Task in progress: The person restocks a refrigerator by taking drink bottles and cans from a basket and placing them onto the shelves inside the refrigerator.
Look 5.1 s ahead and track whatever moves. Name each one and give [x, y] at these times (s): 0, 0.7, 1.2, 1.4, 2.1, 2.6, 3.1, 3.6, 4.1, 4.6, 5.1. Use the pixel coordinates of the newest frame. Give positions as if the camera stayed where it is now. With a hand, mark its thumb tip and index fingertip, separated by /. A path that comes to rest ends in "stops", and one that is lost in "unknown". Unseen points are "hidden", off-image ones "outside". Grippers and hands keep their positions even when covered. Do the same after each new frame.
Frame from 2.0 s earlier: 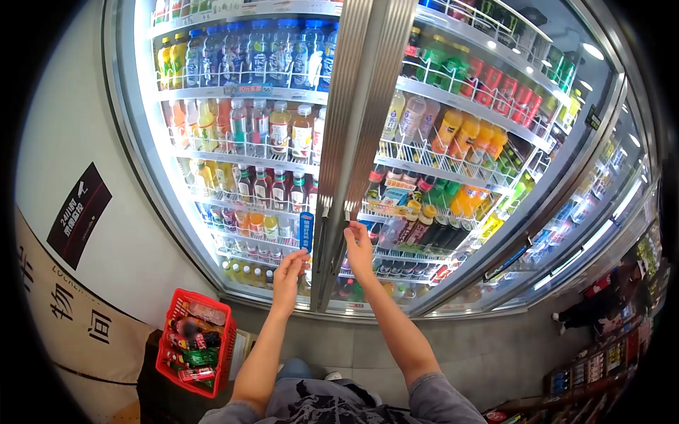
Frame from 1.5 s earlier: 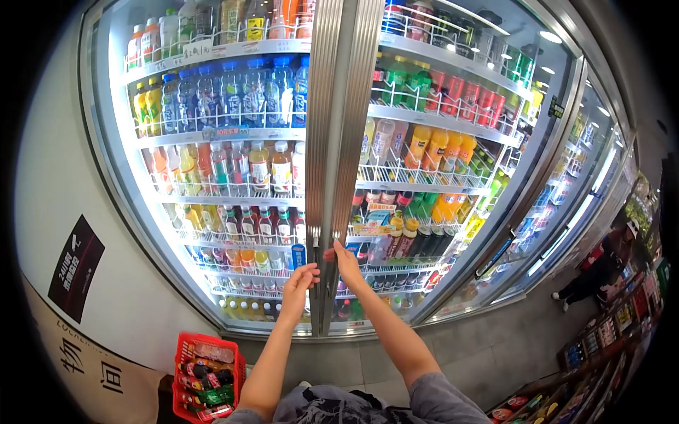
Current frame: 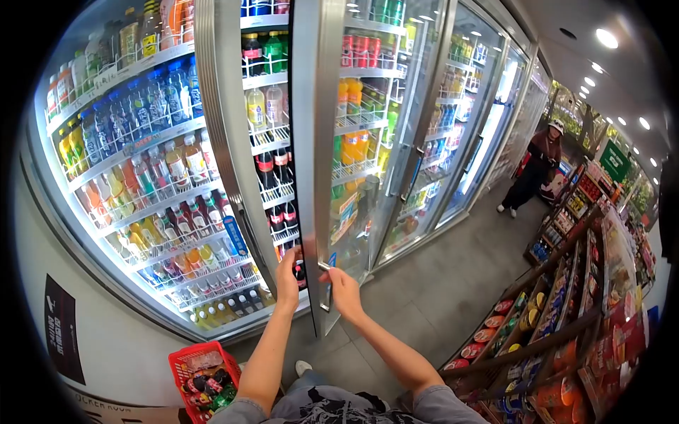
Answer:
glass refrigerator door: [361, 164] [507, 162] stops
clear pinkish soda water bottle with yellow cap: [275, 107] [275, 107] [275, 107] [275, 107] [275, 107] [275, 107] [274, 111] [282, 111] [313, 119] [354, 152] [341, 209]
left hand: [290, 252]/[303, 248] [424, 287]/[439, 289] [375, 227]/[397, 225] [350, 191]/[367, 191] [306, 126]/[316, 126] [280, 108]/[275, 101] [271, 119]/[266, 109] [273, 126]/[266, 116] [310, 136]/[297, 123] [350, 171]/[338, 155] [342, 240]/[327, 218]
right hand: [333, 270]/[325, 280] [436, 290]/[438, 275] [406, 233]/[403, 223] [376, 197]/[374, 188] [339, 139]/[338, 134] [298, 99]/[301, 94] [269, 95]/[281, 84] [278, 108]/[286, 95] [311, 106]/[321, 96] [342, 158]/[348, 149] [341, 227]/[338, 210]

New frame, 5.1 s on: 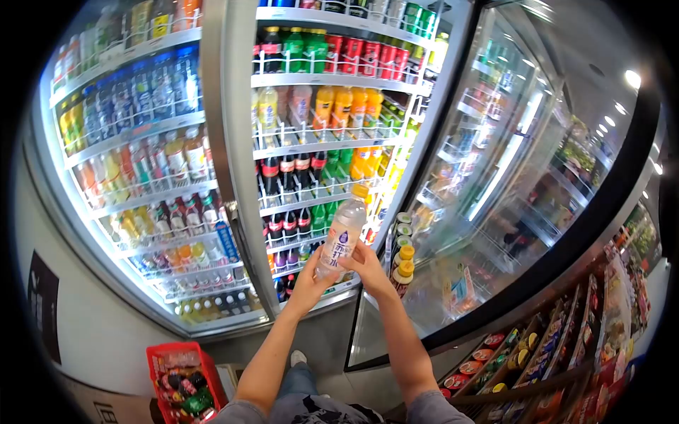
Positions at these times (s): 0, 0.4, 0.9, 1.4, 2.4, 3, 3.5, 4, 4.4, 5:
clear pinkish soda water bottle with yellow cap: [343, 235] [264, 258] [216, 257] [182, 263] [167, 344] [167, 360] [173, 362] stops
left hand: [338, 274]/[325, 245] [268, 300]/[250, 271] [218, 294]/[212, 272] [184, 295]/[180, 276] [181, 346]/[175, 344] [180, 360]/[176, 359] [179, 357]/[177, 359] [187, 360]/[185, 365] [184, 362]/[175, 366] [163, 404]/[157, 403]
right hand: [339, 260]/[339, 238] [265, 285]/[260, 260] [218, 285]/[215, 262] [190, 290]/[182, 270] [175, 344]/[165, 338] [171, 357]/[164, 356] [181, 358]/[174, 360] [187, 360]/[181, 358] [182, 359]/[181, 356] [172, 365]/[168, 362]

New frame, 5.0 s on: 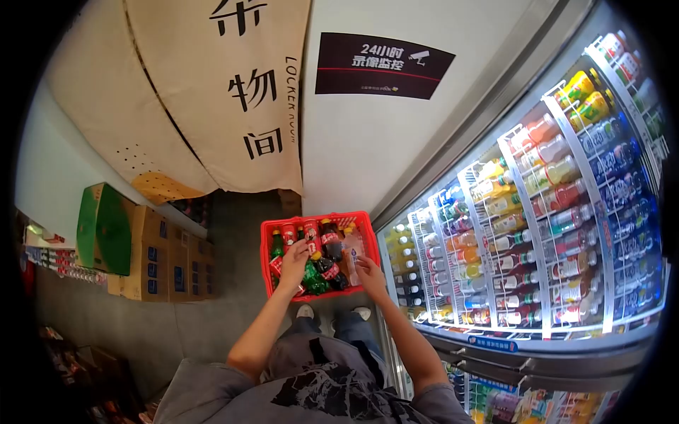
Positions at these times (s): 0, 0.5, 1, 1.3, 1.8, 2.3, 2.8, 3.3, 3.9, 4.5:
small Coca-Cola bottle with yellow cap: [330, 271] [330, 271] [330, 271] [330, 271] [330, 271] [327, 268] [329, 265] [330, 255] [380, 277] [463, 365]
left hand: [306, 253]/[305, 241] [273, 272]/[273, 261] [275, 320]/[274, 305] [286, 304]/[285, 289] [309, 286]/[309, 273] [324, 285]/[320, 276] [320, 289]/[316, 278] [320, 274]/[317, 261] [371, 307]/[370, 274] [456, 394]/[468, 365]
right hand: [357, 267]/[359, 258] [359, 290]/[360, 278] [363, 312]/[363, 300] [351, 290]/[351, 280] [342, 275]/[344, 268] [331, 280]/[337, 264] [330, 279]/[339, 261] [324, 277]/[332, 264] [374, 300]/[380, 283] [460, 392]/[472, 376]

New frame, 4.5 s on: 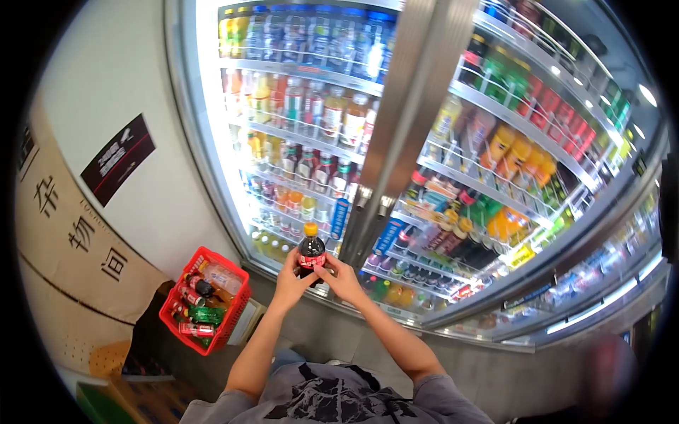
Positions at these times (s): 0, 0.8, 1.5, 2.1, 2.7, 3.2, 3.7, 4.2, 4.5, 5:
glass refrigerator door: [490, 199] [507, 183] [499, 204] [486, 242] [485, 310] [545, 368] [588, 360] stops
small Coca-Cola bottle with yellow cap: [311, 253] [338, 232] [318, 253] [332, 283] [378, 389] outside outside [447, 331] [469, 244] [509, 136]
left hand: [319, 274]/[302, 248] [341, 253]/[327, 222] [312, 270]/[306, 238] [328, 310]/[323, 272] [367, 420]/[376, 383] outside outside [444, 351]/[450, 327] [468, 259]/[467, 233] [510, 149]/[499, 121]
right hand: [316, 270]/[319, 251] [371, 209]/[366, 223] [372, 214]/[370, 222] [365, 284]/[363, 301] [412, 409]/[399, 411] outside outside [457, 347]/[462, 336] [483, 257]/[485, 250] [516, 156]/[525, 142]

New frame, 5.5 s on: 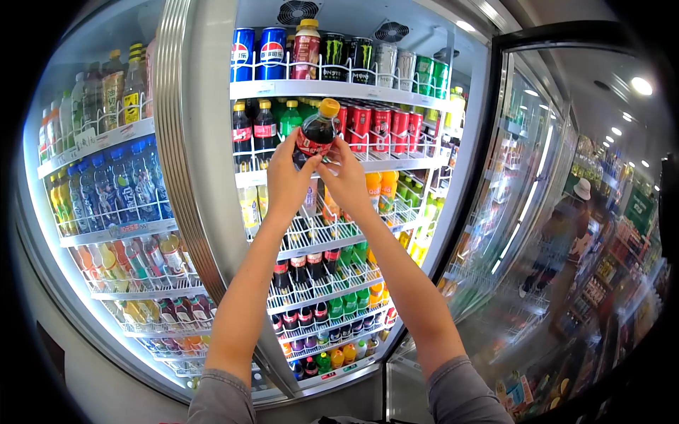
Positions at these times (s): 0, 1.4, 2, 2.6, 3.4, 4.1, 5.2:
small Coca-Cola bottle with yellow cap: [315, 135] [270, 127] [267, 138] stops
left hand: [317, 158]/[298, 130] [271, 141]/[253, 132] [276, 170]/[254, 147] [341, 266]/[315, 238] outside/[291, 411] outside unknown
right hand: [316, 164]/[331, 137] [277, 146]/[286, 119] [283, 150]/[289, 126] [363, 274]/[361, 256] [384, 378]/[369, 362] [201, 408]/[196, 407] unknown

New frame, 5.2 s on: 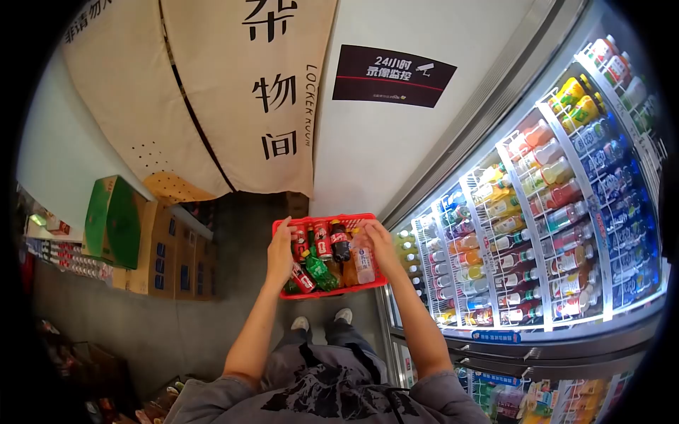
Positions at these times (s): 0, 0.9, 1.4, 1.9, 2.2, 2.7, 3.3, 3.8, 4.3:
glass refrigerator door: [525, 400] [525, 400] [525, 400] [525, 400] [525, 400] [525, 400] [525, 400] [525, 400] outside
small green Sprite bottle with yellow cap: [319, 271] [319, 271] [316, 268] [319, 259] [331, 250] [377, 266] [463, 351] [499, 370] [501, 368]
left hand: [286, 229]/[289, 219] [299, 266]/[301, 263] [319, 287]/[314, 278] [312, 274]/[309, 268] [326, 259]/[321, 252] [373, 279]/[372, 262] [460, 372]/[467, 344] [490, 388]/[502, 362] [491, 385]/[503, 359]
right hand: [370, 226]/[361, 226] [343, 248]/[337, 253] [320, 279]/[327, 268] [318, 274]/[329, 258] [324, 265]/[342, 251] [372, 284]/[381, 266] [456, 369]/[469, 353] [511, 389]/[514, 381] [527, 371]/[511, 374]

